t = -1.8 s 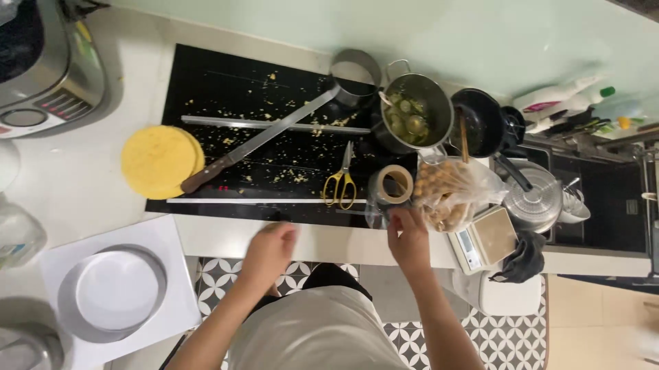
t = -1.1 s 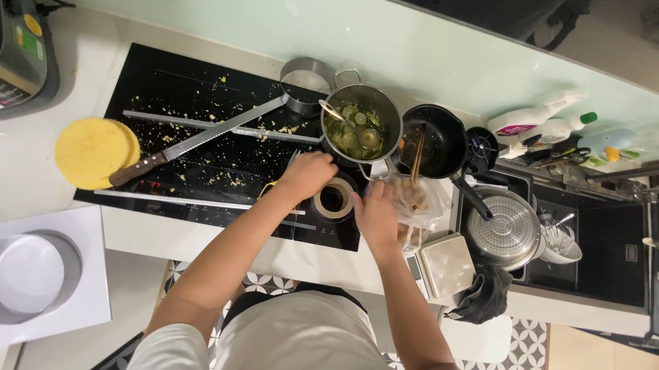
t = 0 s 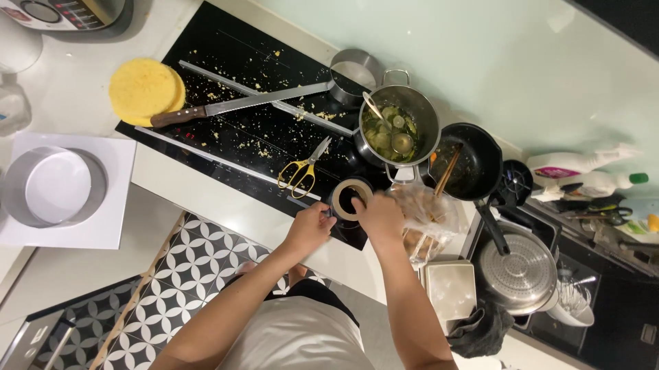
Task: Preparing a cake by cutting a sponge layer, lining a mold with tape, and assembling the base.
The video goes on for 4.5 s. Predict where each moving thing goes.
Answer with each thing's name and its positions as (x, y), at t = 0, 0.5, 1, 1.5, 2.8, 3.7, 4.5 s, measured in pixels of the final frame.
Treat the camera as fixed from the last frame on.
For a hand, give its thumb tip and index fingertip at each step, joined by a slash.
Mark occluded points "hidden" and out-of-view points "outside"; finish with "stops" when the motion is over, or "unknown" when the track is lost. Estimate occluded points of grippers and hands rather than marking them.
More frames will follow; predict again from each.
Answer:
roll of clear tape: (351, 199) (348, 205) (341, 215) (324, 239) hidden hidden hidden
large yellow sponge layer: (141, 91) (141, 91) (141, 91) (141, 91) (141, 91) (141, 91) (141, 117)
left hand: (336, 219)/(329, 209) (331, 238)/(327, 219) (327, 249)/(319, 213) (313, 239)/(307, 232) (311, 262)/(311, 267) (74, 211)/(82, 218) (125, 110)/(111, 114)
right hand: (353, 205)/(371, 210) (355, 192)/(364, 181) (356, 212)/(377, 203) (333, 290)/(327, 295) (293, 346)/(295, 332) (207, 185)/(207, 180) (146, 103)/(162, 103)

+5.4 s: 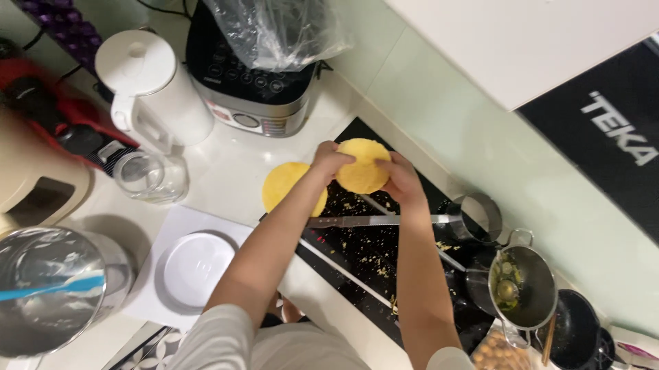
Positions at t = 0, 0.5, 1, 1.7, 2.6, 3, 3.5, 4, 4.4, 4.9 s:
large yellow sponge layer: (288, 188) (291, 188) (289, 180) (328, 179) (347, 193) (335, 192) (349, 214) (206, 233) (170, 266) (185, 271)
stack of small yellow sponge layers: (362, 165) (375, 157) (371, 161) stops
serrated knife with wooden handle: (379, 220) (379, 220) (376, 221) (394, 225) stops
left hand: (354, 157)/(346, 147) (275, 167)/(265, 162) (274, 175)/(266, 175) (321, 175)/(314, 163) (350, 233)/(343, 213) (312, 176)/(338, 174) (335, 202)/(341, 195) (188, 249)/(184, 229) (154, 283)/(141, 272) (169, 284)/(142, 263)
right hand: (378, 159)/(375, 153) (364, 174)/(366, 172) (321, 212)/(329, 218) (357, 188)/(344, 179) (385, 197)/(359, 181) (352, 194)/(342, 176) (366, 204)/(358, 198) (228, 226)/(219, 211) (179, 260)/(176, 243) (187, 263)/(192, 251)

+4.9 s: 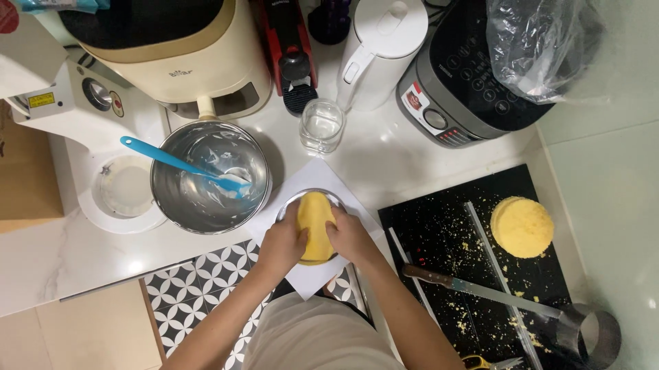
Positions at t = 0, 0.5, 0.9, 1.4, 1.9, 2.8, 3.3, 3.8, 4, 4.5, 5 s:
large yellow sponge layer: (315, 225) (314, 230) (313, 230) (309, 228) (315, 218) (311, 215) (306, 213) (314, 212) (313, 217) (310, 215) (314, 218)
left hand: (306, 231)/(296, 201) (293, 237)/(289, 213) (304, 225)/(309, 199) (307, 222)/(313, 198) (271, 242)/(281, 233) (310, 256)/(323, 247) (323, 256)/(329, 236) (298, 217)/(291, 197) (306, 212)/(304, 189) (309, 220)/(313, 203) (310, 219)/(297, 186)
right hand: (328, 222)/(331, 213) (327, 229)/(336, 213) (324, 231)/(322, 207) (329, 234)/(322, 211) (338, 242)/(346, 242) (346, 249)/(340, 247) (349, 248)/(340, 228) (330, 265)/(336, 243) (323, 262)/(330, 223) (315, 251)/(327, 196) (316, 251)/(331, 189)

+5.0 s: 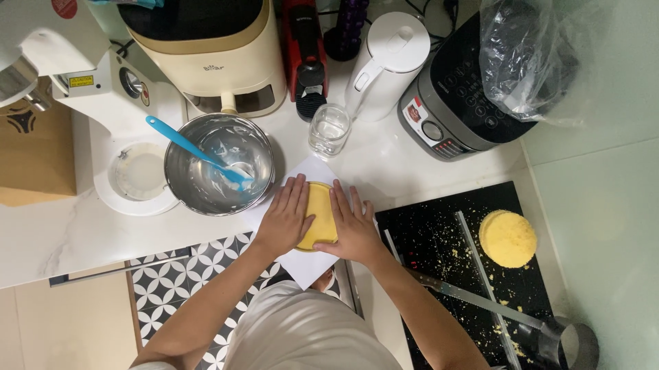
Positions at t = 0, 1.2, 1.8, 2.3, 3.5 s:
large yellow sponge layer: (317, 216) (315, 238) (301, 140) outside outside
large metal cake ring: (314, 216) (317, 244) (296, 155) outside outside
white square cake board: (310, 220) (313, 251) (295, 179) outside outside
blue pack of wet wipes: (129, 3) (129, 3) (129, 3) (129, 3) outside
left hand: (313, 216)/(303, 183) (291, 282)/(293, 277) (277, 204)/(278, 196) (205, 23)/(210, 29) outside
right hand: (316, 248)/(335, 189) (311, 277)/(290, 230) (327, 149)/(318, 101) (267, 32)/(273, 24) outside

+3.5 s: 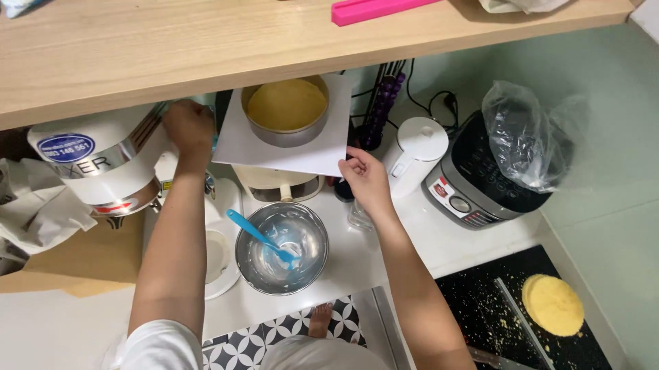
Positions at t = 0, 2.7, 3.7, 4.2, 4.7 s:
serrated knife with wooden handle: (515, 364) (515, 364) (521, 358) (539, 345) outside
left hand: (206, 113)/(204, 112) (351, 230)/(360, 234) (486, 366)/(486, 347) outside/(511, 359) outside
right hand: (340, 163)/(339, 150) outside/(594, 349) outside outside outside

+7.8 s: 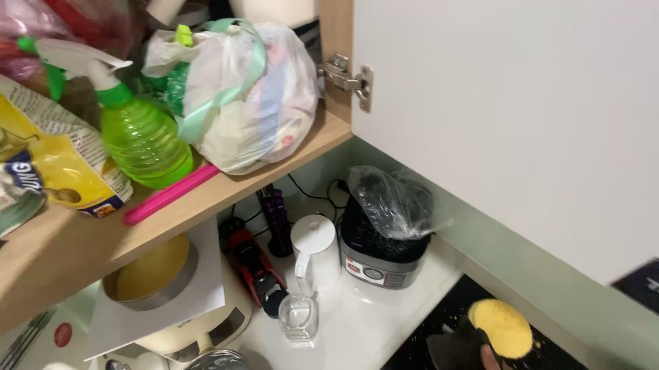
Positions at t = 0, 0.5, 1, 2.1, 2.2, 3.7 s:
long metal guide bar: (539, 357) (539, 357) (548, 369) (607, 366) outside hidden

